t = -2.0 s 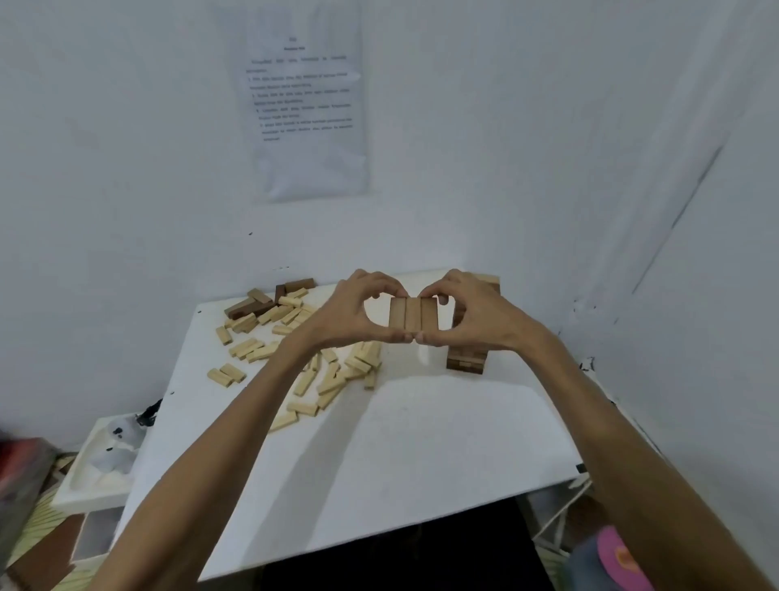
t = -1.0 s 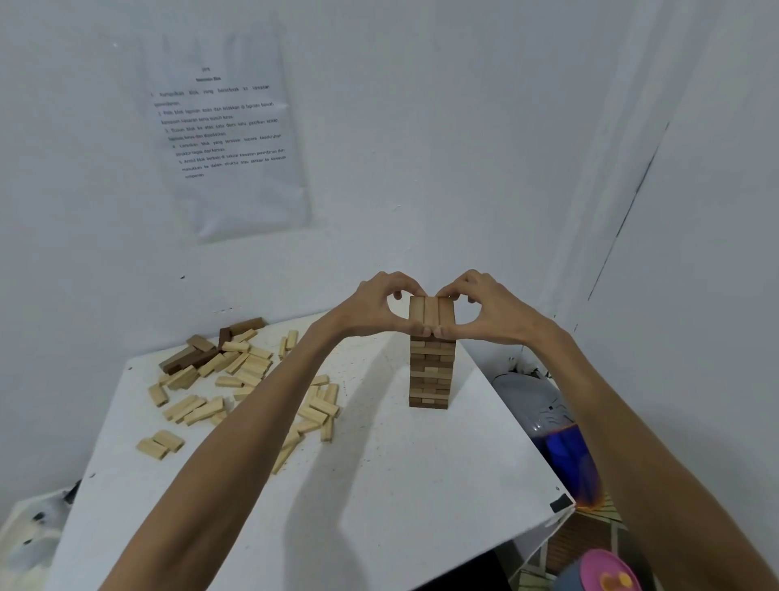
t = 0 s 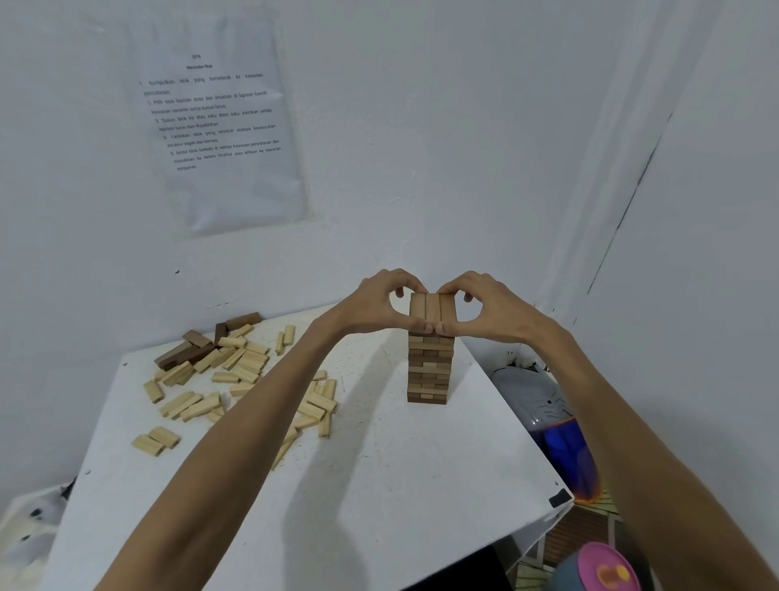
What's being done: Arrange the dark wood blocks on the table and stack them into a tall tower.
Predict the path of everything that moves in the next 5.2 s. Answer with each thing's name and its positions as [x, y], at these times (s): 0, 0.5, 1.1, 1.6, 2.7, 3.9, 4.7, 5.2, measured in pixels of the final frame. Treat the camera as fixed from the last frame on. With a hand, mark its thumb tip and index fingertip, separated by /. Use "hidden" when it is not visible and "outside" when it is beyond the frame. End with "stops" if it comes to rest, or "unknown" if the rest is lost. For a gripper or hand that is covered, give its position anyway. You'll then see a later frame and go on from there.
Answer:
left hand: [432, 324]/[427, 296] [428, 330]/[425, 295] [426, 328]/[421, 295] [422, 340]/[418, 301] [428, 333]/[425, 297] [422, 339]/[412, 288] [259, 379]/[255, 349] [179, 386]/[175, 369]
right hand: [439, 328]/[438, 293] [438, 326]/[438, 292] [438, 328]/[437, 293] [443, 335]/[442, 288] [439, 334]/[440, 298] [436, 325]/[440, 281] [286, 378]/[278, 341] [207, 384]/[204, 360]

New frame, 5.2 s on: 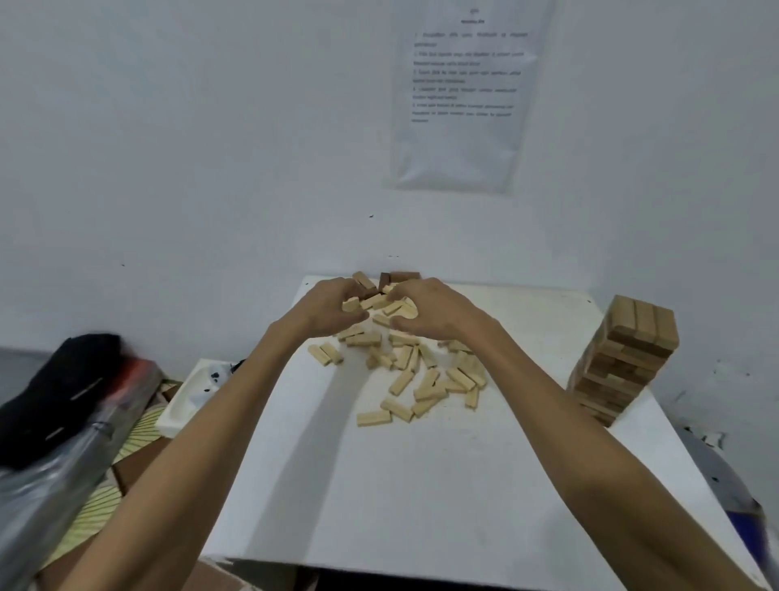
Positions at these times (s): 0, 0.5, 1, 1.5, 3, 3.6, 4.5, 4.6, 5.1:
row of one tan and two dark wood blocks: [366, 292] [352, 288] [350, 287] [356, 284] [442, 468] [439, 468] [439, 468] [439, 468] [469, 412]
left hand: [364, 313]/[361, 297] [348, 291]/[344, 280] [340, 291]/[337, 275] [348, 290]/[338, 256] [440, 503]/[424, 459] [429, 498]/[418, 453] [426, 494]/[417, 453] [425, 494]/[415, 455] [453, 435]/[450, 392]
right hand: [392, 318]/[390, 297] [373, 287]/[369, 280] [373, 297]/[373, 291] [387, 297]/[381, 273] [455, 489]/[442, 429] [450, 493]/[444, 443] [452, 495]/[446, 440] [455, 494]/[447, 441] [485, 438]/[484, 396]

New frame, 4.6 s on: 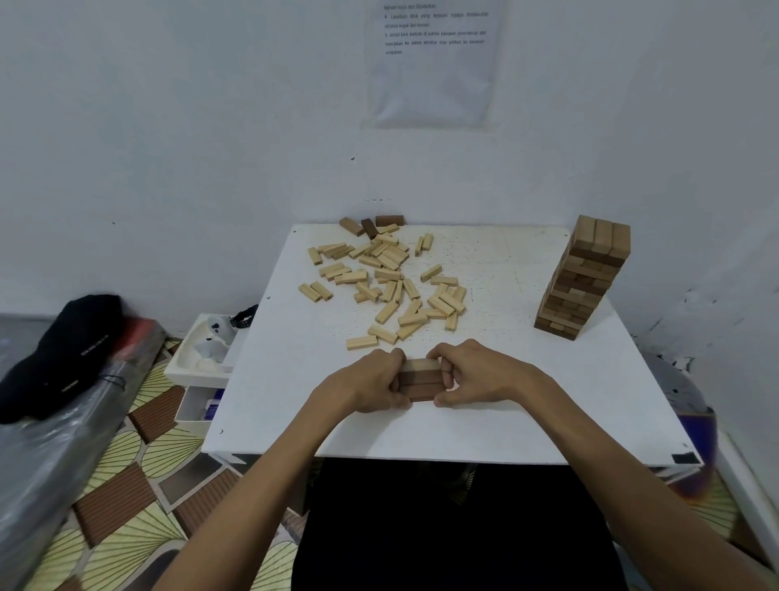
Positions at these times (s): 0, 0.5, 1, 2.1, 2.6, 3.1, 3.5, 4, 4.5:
row of one tan and two dark wood blocks: [421, 379] [443, 325] [509, 240] [600, 228] stops
left hand: [409, 401]/[400, 371] [430, 344]/[428, 311] [493, 255]/[494, 227] [585, 230]/[589, 211] [584, 233]/[590, 214] [582, 237]/[589, 216] [581, 239]/[590, 216] [584, 242]/[590, 206] [549, 210]/[555, 171]
right hand: [435, 398]/[429, 358] [458, 345]/[458, 312] [525, 256]/[527, 225] [621, 238]/[625, 216] [619, 244]/[626, 222] [617, 247]/[624, 222] [616, 247]/[625, 222] [612, 250]/[624, 206] [583, 214]/[596, 178]

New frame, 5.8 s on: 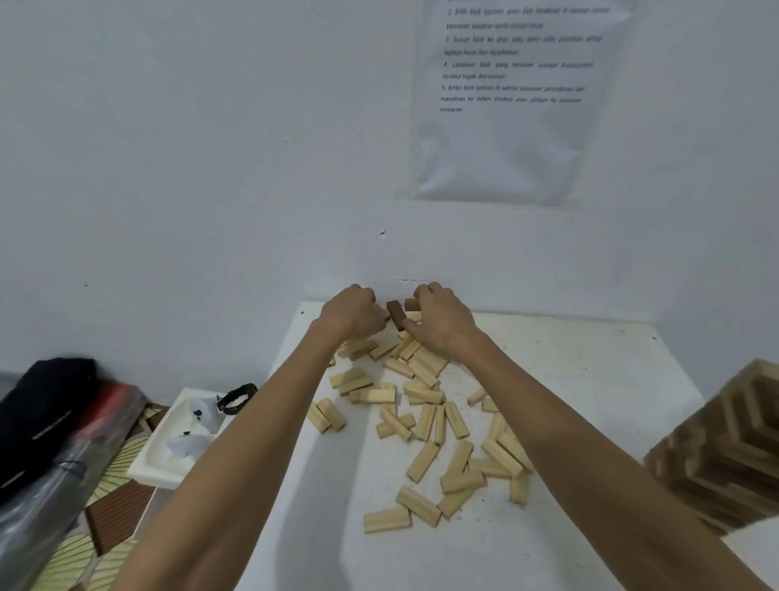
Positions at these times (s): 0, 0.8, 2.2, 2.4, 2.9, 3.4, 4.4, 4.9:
row of two brown wood blocks and one reddish-dark block: [397, 313] [395, 315] outside outside outside outside outside [571, 579]
left hand: [381, 316]/[372, 305] [375, 317]/[364, 299] outside/[443, 541] outside/[446, 534] outside/[465, 544] outside/[476, 532] outside/[486, 573] outside/[542, 519]
right hand: [401, 312]/[417, 304] [402, 326]/[417, 291] outside/[518, 558] outside/[501, 553] outside/[515, 548] outside/[494, 564] outside/[502, 580] outside/[565, 510]

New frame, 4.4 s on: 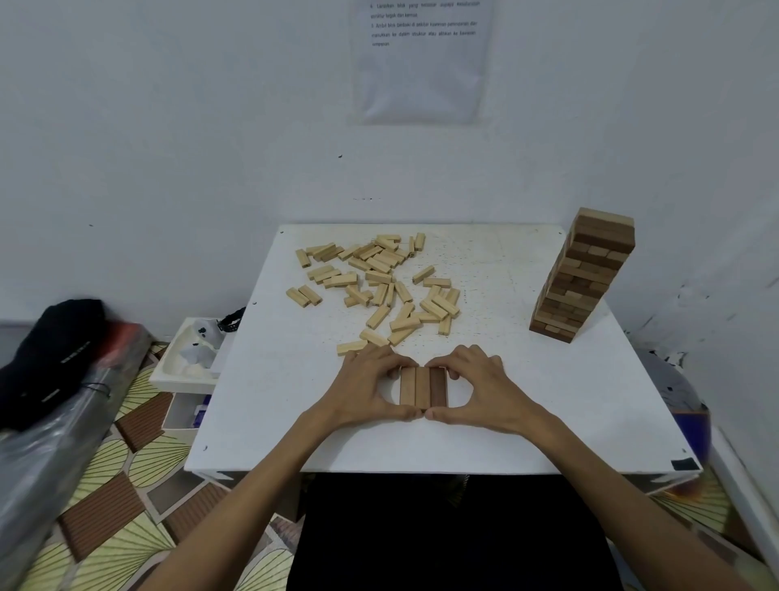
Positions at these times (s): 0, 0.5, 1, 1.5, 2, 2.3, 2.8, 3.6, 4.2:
row of two brown wood blocks and one reddish-dark block: [424, 389] [449, 327] [518, 238] [585, 196] [609, 210] [610, 215] stops
left hand: [422, 411]/[417, 366] [445, 348]/[440, 308] [512, 260]/[514, 223] [577, 213]/[576, 180] [600, 225]/[601, 195] [601, 226]/[601, 200] [604, 230]/[602, 204] [599, 231]/[596, 198] [588, 231]/[588, 207]
right hand: [427, 413]/[426, 367] [455, 354]/[454, 302] [524, 263]/[524, 218] [591, 215]/[592, 179] [614, 227]/[617, 194] [614, 233]/[617, 200] [616, 236]/[619, 203] [631, 236]/[632, 193] [633, 234]/[631, 205]

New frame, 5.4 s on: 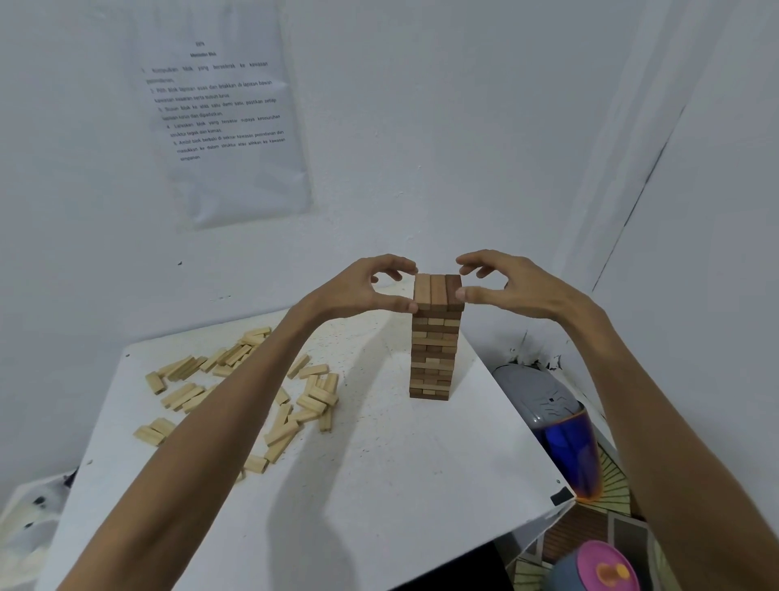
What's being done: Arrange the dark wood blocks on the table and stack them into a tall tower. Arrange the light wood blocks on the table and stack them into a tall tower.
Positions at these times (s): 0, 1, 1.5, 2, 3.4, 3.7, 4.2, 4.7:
row of three light wood blocks: hidden [317, 400] [317, 400] [317, 400] [316, 446] [334, 500] [340, 498] [348, 505]
left hand: [417, 303]/[416, 271] [418, 303]/[417, 273] [413, 300]/[411, 269] [348, 335]/[348, 297] [274, 465]/[271, 439] [312, 512]/[308, 481] [358, 535]/[328, 476] [343, 530]/[335, 471]
right hand: [460, 289]/[456, 262] [458, 305]/[456, 272] [442, 300]/[443, 263] [360, 343]/[356, 294] [331, 460]/[327, 404] [349, 515]/[334, 444] [357, 503]/[350, 478] [357, 522]/[344, 479]

